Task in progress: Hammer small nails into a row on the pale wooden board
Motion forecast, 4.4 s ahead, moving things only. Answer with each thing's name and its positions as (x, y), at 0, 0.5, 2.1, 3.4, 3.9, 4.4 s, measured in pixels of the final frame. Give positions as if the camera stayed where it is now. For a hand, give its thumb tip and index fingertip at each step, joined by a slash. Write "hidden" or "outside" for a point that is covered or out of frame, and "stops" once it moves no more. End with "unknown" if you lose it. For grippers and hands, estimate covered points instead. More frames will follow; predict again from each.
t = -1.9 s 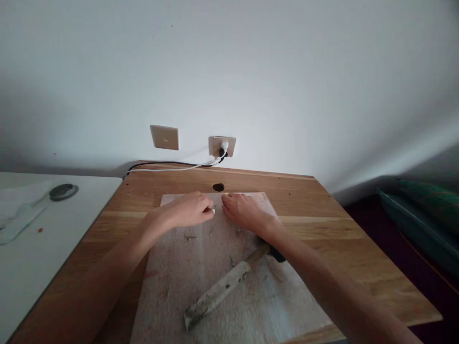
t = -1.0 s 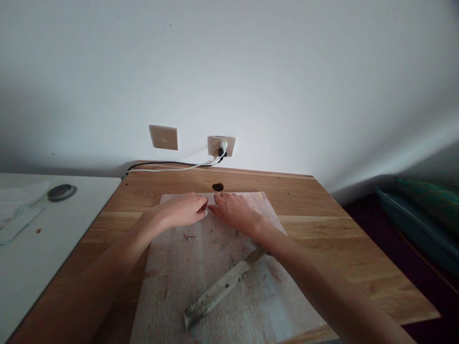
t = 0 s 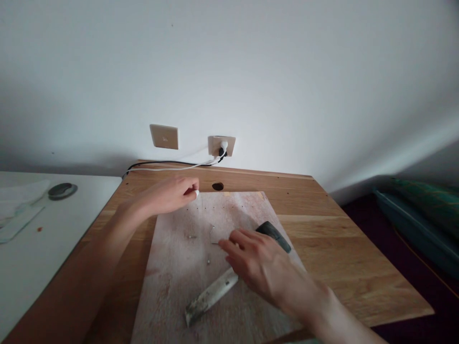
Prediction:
pale wooden board: (222, 263) (224, 266) (135, 261) (227, 265) (244, 268) (241, 267)
left hand: (192, 192)/(194, 197) (176, 212)/(177, 215) unknown
right hand: (230, 258)/(224, 263) (300, 272)/(294, 254) (220, 298)/(213, 277) (303, 261)/(300, 256) (322, 269)/(315, 265) (333, 268)/(325, 272)

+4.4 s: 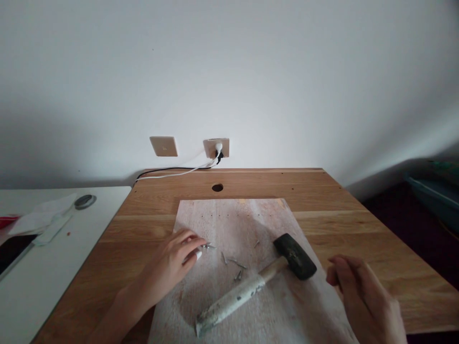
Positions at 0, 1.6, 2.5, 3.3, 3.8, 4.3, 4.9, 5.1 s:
rubber mallet with wooden handle: (260, 279) (315, 270) (279, 258) (278, 261) (270, 249) (268, 229) (244, 240) (241, 241)
small silver nail: (205, 247) (200, 210) (201, 215) (201, 214) (204, 213) (203, 213) (200, 212) (199, 213)
left hand: (193, 249)/(208, 246) (195, 212)/(202, 211) (196, 216)/(204, 216) (197, 215)/(206, 215) (198, 216)/(206, 215) (197, 217)/(204, 213) (196, 218)/(202, 209) (195, 218)/(202, 208)
right hand: (333, 265)/(327, 271) (317, 277)/(320, 244) (268, 263)/(267, 251) (266, 266)/(268, 272) (251, 253)/(254, 246) (248, 236)/(252, 231) (228, 246)/(242, 260) (224, 248)/(238, 261)

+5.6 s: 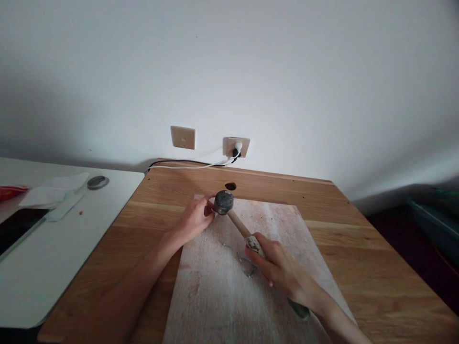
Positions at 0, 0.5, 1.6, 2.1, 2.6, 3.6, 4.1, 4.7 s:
rubber mallet with wooden handle: (254, 245) (266, 246) (291, 254) (286, 255) (275, 247) (267, 244) (265, 248) (265, 250)
small silver nail: (224, 245) (224, 245) (224, 211) (228, 212) (227, 209) stops
left hand: (208, 213)/(218, 205) (214, 217)/(218, 205) (221, 212)/(225, 217) (227, 211)/(230, 215) (223, 212)/(227, 211) (220, 212)/(229, 203) stops
right hand: (245, 248)/(254, 260) (257, 248)/(266, 261) (281, 255)/(292, 276) (278, 257)/(287, 274) (266, 249)/(275, 263) (257, 246)/(267, 261) (256, 250)/(265, 265) (256, 252)/(262, 265)

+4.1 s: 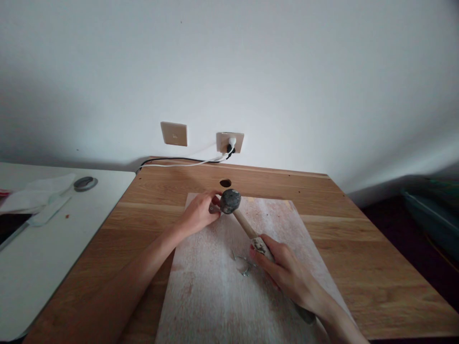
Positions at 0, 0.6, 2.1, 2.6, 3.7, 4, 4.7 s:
rubber mallet with wooden handle: (259, 246) (259, 248) (290, 252) (289, 254) (280, 252) (271, 247) (267, 247)
small silver nail: hidden hidden (236, 227) (231, 206) stops
left hand: (214, 211)/(225, 199) (214, 210)/(226, 199) (231, 229)/(238, 231) (226, 209)/(231, 210) (225, 210)/(230, 209) (222, 211)/(232, 202) (221, 211)/(232, 202)
right hand: (250, 248)/(259, 263) (250, 251)/(256, 263) (280, 254)/(288, 272) (279, 255)/(287, 272) (271, 254)/(278, 270) (263, 250)/(273, 265) (259, 248)/(267, 263)

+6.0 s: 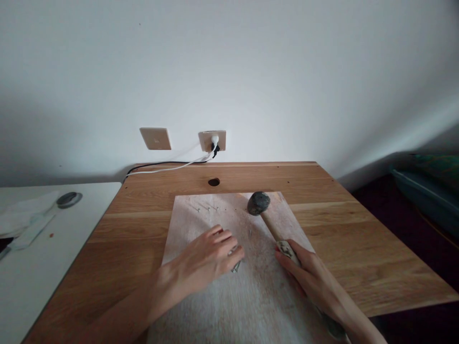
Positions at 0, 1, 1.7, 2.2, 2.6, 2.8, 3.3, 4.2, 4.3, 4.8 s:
rubber mallet with wooden handle: (285, 248) (285, 248) (275, 242) (265, 241) (264, 244) (264, 244) (284, 242) (288, 245) stops
left hand: (231, 252)/(234, 257) (223, 208)/(229, 210) (221, 209)/(230, 201) (219, 209)/(230, 198) (219, 209)/(229, 200) (219, 209)/(229, 200) (237, 241)/(248, 228) (240, 254)/(247, 258) (242, 250)/(245, 255) (230, 205)/(236, 206)
right hand: (277, 250)/(284, 265) (277, 249)/(286, 266) (265, 245)/(278, 262) (256, 246)/(268, 261) (255, 247)/(266, 263) (255, 247)/(266, 262) (273, 245)/(281, 258) (278, 245)/(287, 261) (278, 244)/(287, 260) (281, 243)/(288, 260)

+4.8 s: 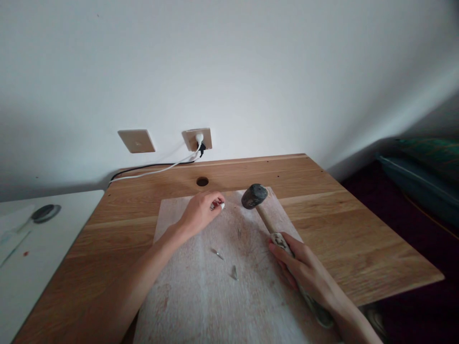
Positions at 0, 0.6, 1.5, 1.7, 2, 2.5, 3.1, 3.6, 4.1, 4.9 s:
rubber mallet with wooden handle: (278, 241) (278, 241) (263, 240) (262, 243) (263, 244) (262, 244) (283, 240) stops
left hand: (219, 206)/(224, 206) (223, 208)/(227, 210) (219, 208)/(228, 198) (218, 208)/(227, 196) (219, 208)/(229, 194) (218, 208)/(229, 196) (244, 236)/(245, 239) (236, 233)/(245, 240) (232, 204)/(238, 206) (231, 207)/(239, 197)
right hand: (269, 241)/(278, 259) (268, 243)/(278, 260) (254, 245)/(265, 259) (252, 249)/(265, 263) (254, 248)/(263, 261) (253, 250)/(262, 262) (271, 241)/(280, 257) stops

